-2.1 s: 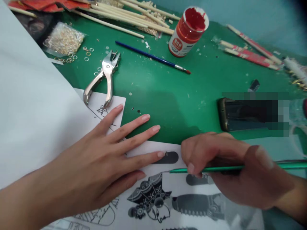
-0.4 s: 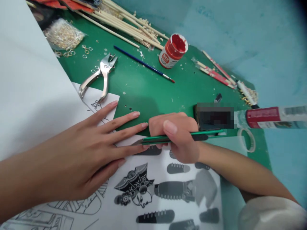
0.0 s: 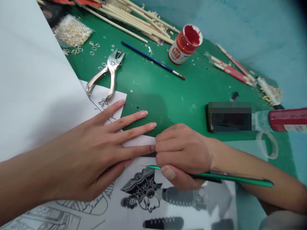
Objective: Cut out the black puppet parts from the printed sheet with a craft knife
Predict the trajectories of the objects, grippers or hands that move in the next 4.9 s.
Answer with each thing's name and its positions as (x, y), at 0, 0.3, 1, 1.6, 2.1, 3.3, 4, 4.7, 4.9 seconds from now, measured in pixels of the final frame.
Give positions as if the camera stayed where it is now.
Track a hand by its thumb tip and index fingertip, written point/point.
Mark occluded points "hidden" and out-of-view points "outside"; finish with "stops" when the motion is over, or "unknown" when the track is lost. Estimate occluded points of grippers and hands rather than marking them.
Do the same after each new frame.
green craft knife: (207, 176) (202, 178) (200, 179) (201, 181) (203, 177) (203, 178) (200, 172) (195, 169) (197, 169)
right hand: (156, 167)/(169, 173) (151, 168)/(161, 168) (146, 162)/(158, 167) (148, 166)/(161, 166) (150, 163)/(163, 164) (150, 164)/(160, 163) (149, 162)/(163, 162) (151, 158)/(162, 161) (150, 158)/(163, 160)

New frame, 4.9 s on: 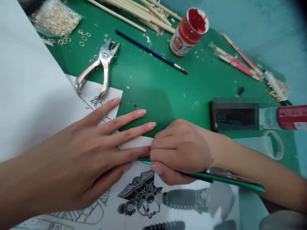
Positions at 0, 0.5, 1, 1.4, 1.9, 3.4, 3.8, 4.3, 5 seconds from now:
green craft knife: (201, 176) (206, 179) (203, 184) (203, 178) (205, 178) (201, 182) (202, 182) (203, 185) (209, 188)
left hand: (130, 167)/(154, 151) (129, 167)/(152, 152) (130, 167)/(156, 149) (127, 164)/(155, 151) (126, 161)/(153, 150) (128, 165)/(153, 150) (126, 159)/(152, 150) (125, 161)/(151, 150) (126, 163)/(156, 149)
right hand: (148, 164)/(163, 163) (148, 164)/(160, 164) (147, 165)/(160, 169) (152, 158)/(164, 169) (154, 158)/(165, 170) (149, 160)/(161, 168) (151, 155)/(161, 168) (148, 162)/(161, 170) (148, 172)/(166, 170)

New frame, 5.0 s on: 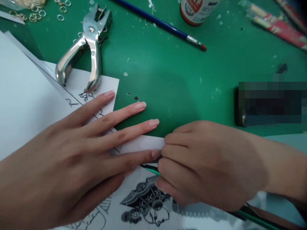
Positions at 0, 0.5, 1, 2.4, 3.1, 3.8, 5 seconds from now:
green craft knife: (242, 214) (240, 214) (241, 214) (237, 210) (240, 211) (242, 210) (246, 223)
left hand: (127, 169)/(163, 151) (128, 171)/(159, 151) (128, 172)/(158, 152) (127, 170)/(157, 152) (128, 173)/(158, 152) (126, 171)/(158, 151) (130, 172)/(161, 154)
right hand: (153, 183)/(176, 176) (157, 176)/(176, 174) (158, 172)/(169, 171) (162, 176)/(177, 175) (165, 175)/(177, 174) (168, 174)/(181, 175) (174, 169)/(188, 181)

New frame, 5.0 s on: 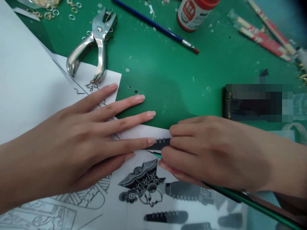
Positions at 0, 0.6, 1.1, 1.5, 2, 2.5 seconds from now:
green craft knife: (223, 191) (228, 209) (215, 185) (220, 177) (233, 173) (238, 175)
left hand: (129, 154)/(157, 141) (129, 156)/(156, 144) (131, 153)/(157, 143) (129, 155)/(156, 141) (124, 160)/(150, 140) (165, 224)/(186, 202)
right hand: (168, 154)/(180, 165) (170, 157)/(178, 169) (162, 162)/(176, 159) (163, 160)/(176, 157) (209, 181)/(184, 161) (196, 172)/(191, 164)

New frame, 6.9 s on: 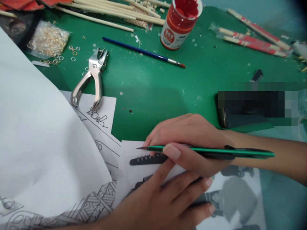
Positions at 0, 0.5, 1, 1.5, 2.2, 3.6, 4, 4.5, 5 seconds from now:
green craft knife: hidden hidden hidden (220, 184) (220, 185) (205, 179) (204, 177) (205, 177) (207, 179)
left hand: (192, 213)/(210, 204) (193, 215)/(211, 205) (191, 219)/(211, 203) (192, 211)/(209, 201) (192, 211)/(210, 200) outside/(211, 204) outside/(211, 216) (120, 188)/(138, 169) (126, 172)/(150, 158)

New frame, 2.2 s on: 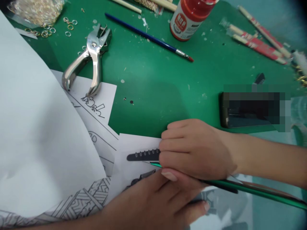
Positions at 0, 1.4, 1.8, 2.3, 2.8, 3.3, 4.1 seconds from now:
green craft knife: (225, 185) (208, 178) (206, 176) (207, 176) (210, 179) (211, 180) (216, 179)
left hand: (188, 209)/(205, 199) (190, 229)/(206, 202) outside/(207, 214) (115, 185)/(137, 165) (123, 168)/(150, 154) (120, 163)/(152, 153) (125, 165)/(152, 153)
right hand: (157, 170)/(170, 167) (159, 174)/(171, 165) (159, 171)/(167, 163) (161, 173)/(166, 163) (156, 171)/(167, 163) (157, 177)/(168, 165) (161, 171)/(173, 167)

